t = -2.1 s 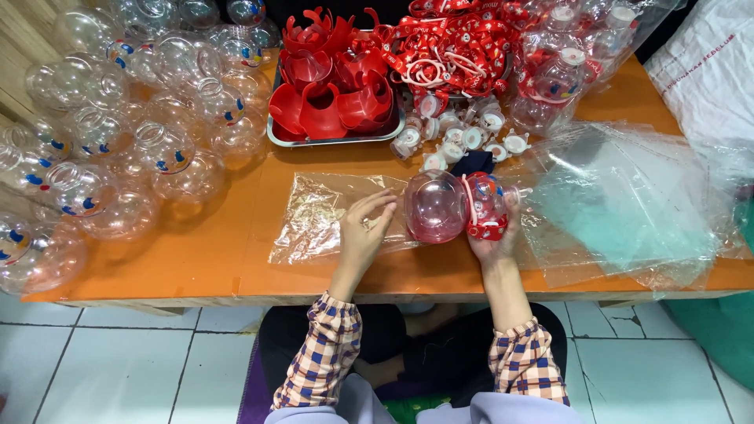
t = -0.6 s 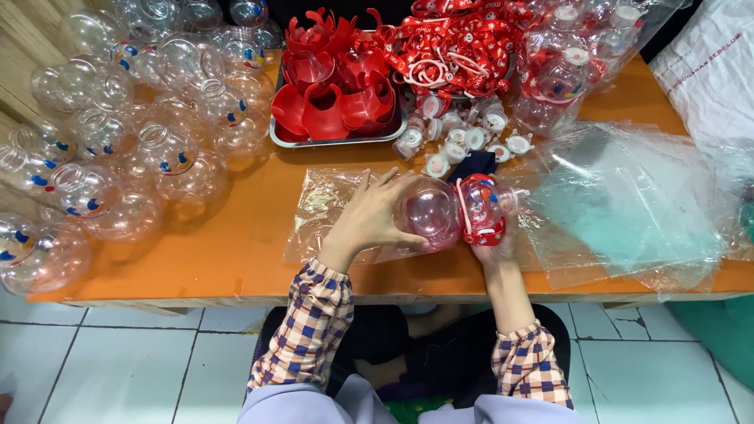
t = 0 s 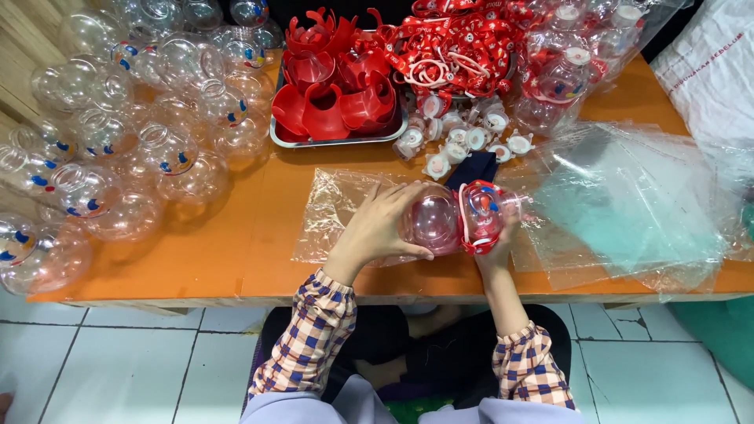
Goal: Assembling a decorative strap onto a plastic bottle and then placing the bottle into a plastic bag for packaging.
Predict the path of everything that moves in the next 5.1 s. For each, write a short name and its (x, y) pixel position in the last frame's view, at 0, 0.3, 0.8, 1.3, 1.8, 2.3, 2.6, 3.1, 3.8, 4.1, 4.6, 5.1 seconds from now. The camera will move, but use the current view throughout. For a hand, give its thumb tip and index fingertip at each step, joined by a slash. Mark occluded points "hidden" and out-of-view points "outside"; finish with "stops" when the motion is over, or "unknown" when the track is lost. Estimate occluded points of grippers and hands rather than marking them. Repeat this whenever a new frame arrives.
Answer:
clear plastic bag: (348, 217) (344, 217) (344, 216) (346, 220) (342, 221) (336, 226) (332, 229) (330, 231) (331, 233) (329, 234) (330, 238) (338, 226)
left hand: (429, 261)/(430, 183) (428, 265)/(429, 185) (430, 265)/(427, 187) (426, 270)/(416, 185) (428, 257)/(421, 189) (425, 251)/(416, 192) (428, 252)/(418, 197) (436, 256)/(422, 202) (423, 246)/(417, 201) (430, 257)/(425, 207) (432, 273)/(419, 194) (432, 262)/(428, 191)
right hand: (512, 202)/(496, 186) (513, 205)/(500, 192) (512, 210)/(504, 196) (532, 206)/(507, 190) (521, 200)/(496, 185) (514, 200)/(496, 187) (511, 193)/(488, 183) (512, 190)/(484, 185) (507, 190)/(482, 182) (510, 197)/(491, 190) (500, 205)/(487, 193) (499, 209)/(485, 197)

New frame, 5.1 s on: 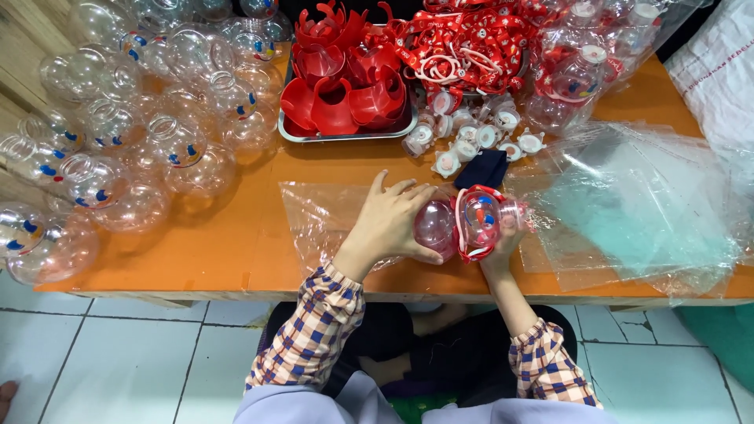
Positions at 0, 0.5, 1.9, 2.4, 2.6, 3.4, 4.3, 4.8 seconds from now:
clear snowman bottle with red strap: (462, 224) (466, 222) (426, 204) (420, 205) (419, 208) (413, 207) (405, 201) (414, 201)
clear plastic bag: (344, 224) (353, 207) (322, 172) (322, 184) (321, 190) (318, 187) (322, 192) (324, 191)
left hand: (438, 262)/(435, 190) (453, 260)/(456, 191) (394, 211)/(366, 196) (385, 207)/(375, 203) (383, 211)/(366, 203) (402, 212)/(381, 198) (299, 250)/(254, 260) (406, 172)/(397, 162)
right hand: (507, 210)/(493, 197) (505, 205)/(480, 196) (476, 204)/(468, 198) (466, 208)/(457, 201) (465, 208)/(456, 201) (460, 214)/(451, 201) (455, 212)/(451, 193) (454, 214)/(451, 193)

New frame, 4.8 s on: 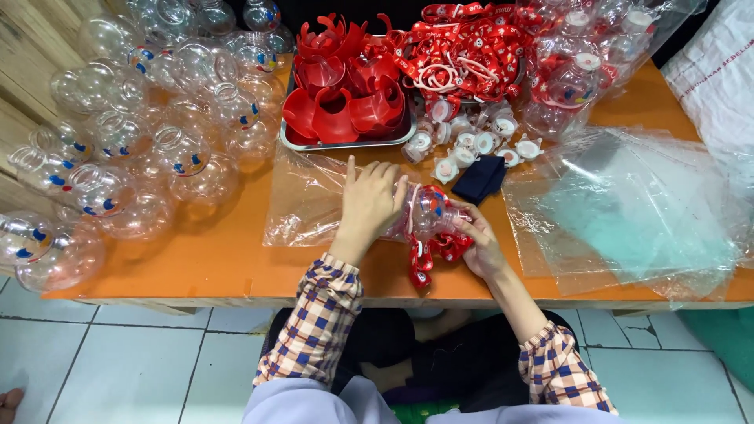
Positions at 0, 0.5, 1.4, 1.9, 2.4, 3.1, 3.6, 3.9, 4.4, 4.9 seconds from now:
clear plastic bag: (326, 199) (332, 191) (329, 195) (326, 194) (344, 166) (347, 166) (349, 168) (349, 175) (344, 179) (341, 189)
left hand: (406, 180)/(398, 169) (417, 192)/(413, 192) (419, 187)/(413, 180) (422, 189)/(414, 177) (412, 223)/(402, 214) (409, 222)/(408, 221) (408, 222)/(407, 220) (413, 234)/(413, 235) (434, 182)/(432, 173) (423, 194)/(419, 175)

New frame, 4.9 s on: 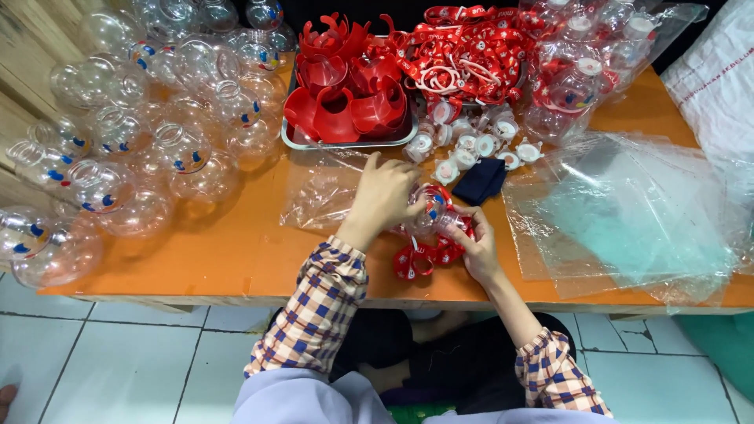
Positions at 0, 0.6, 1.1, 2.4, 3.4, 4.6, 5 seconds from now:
clear snowman bottle with red strap: (424, 205) (420, 205) (420, 207) (407, 201) (398, 213) stops
clear plastic bag: (343, 188) (344, 186) (346, 178) (361, 165) (359, 200) (374, 199) (376, 199)
left hand: (424, 196)/(420, 176) (423, 190)/(424, 188) (432, 195)/(436, 190) (406, 205)/(375, 191) (446, 232)/(429, 213) (440, 206)/(438, 196) (445, 213)/(451, 210)

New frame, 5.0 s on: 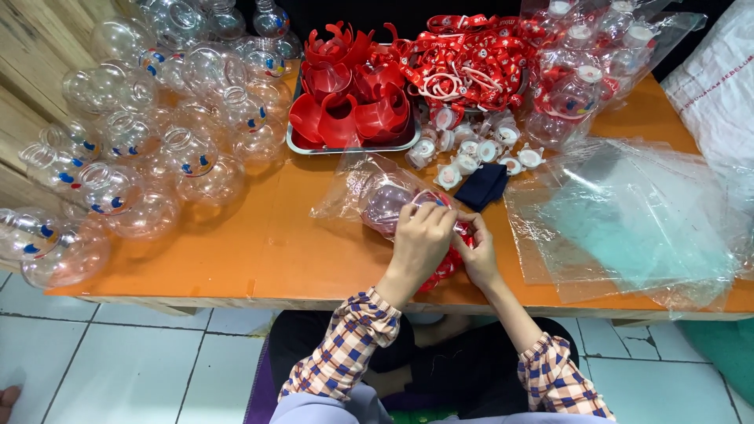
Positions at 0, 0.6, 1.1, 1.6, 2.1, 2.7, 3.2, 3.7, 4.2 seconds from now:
clear snowman bottle with red strap: (401, 213) (418, 211) (410, 212) (409, 210) (402, 208) (414, 207) (407, 211) (399, 218) (398, 211)
clear plastic bag: (381, 203) (402, 198) (400, 200) (403, 203) (400, 203) (410, 204) (405, 210) (397, 216) (396, 211)
left hand: (448, 216)/(454, 213) (369, 206)/(342, 209) (409, 211)/(395, 194) (444, 244)/(418, 209) (459, 223)/(459, 218) (444, 237)/(439, 210) (387, 205)/(392, 193) (379, 211)/(378, 202) (372, 218)/(379, 201)
right hand: (448, 233)/(454, 216) (452, 230)/(459, 217) (431, 250)/(445, 210) (438, 243)/(447, 211) (440, 249)/(445, 229) (443, 242)/(455, 212) (437, 241)/(445, 212) (427, 248)/(441, 215) (411, 258)/(432, 209)

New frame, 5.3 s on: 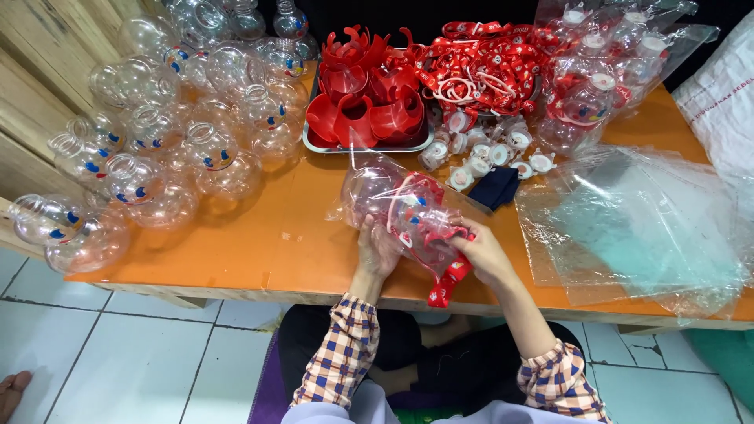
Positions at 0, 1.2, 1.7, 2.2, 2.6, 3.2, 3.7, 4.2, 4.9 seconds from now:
left hand: (365, 210)/(394, 198) (377, 219)/(403, 202) (361, 213)/(399, 200) (360, 210)/(397, 195) (351, 210)/(387, 195) (350, 214)/(390, 197) (359, 214)/(389, 196) (378, 220)/(404, 206) (370, 215)/(404, 202)
right hand: (437, 242)/(435, 223) (460, 218)/(450, 199) (438, 227)/(437, 215) (466, 218)/(452, 215) (436, 238)/(432, 212) (440, 232)/(434, 213) (434, 240)/(429, 229) (444, 222)/(441, 226) (450, 219)/(441, 207)

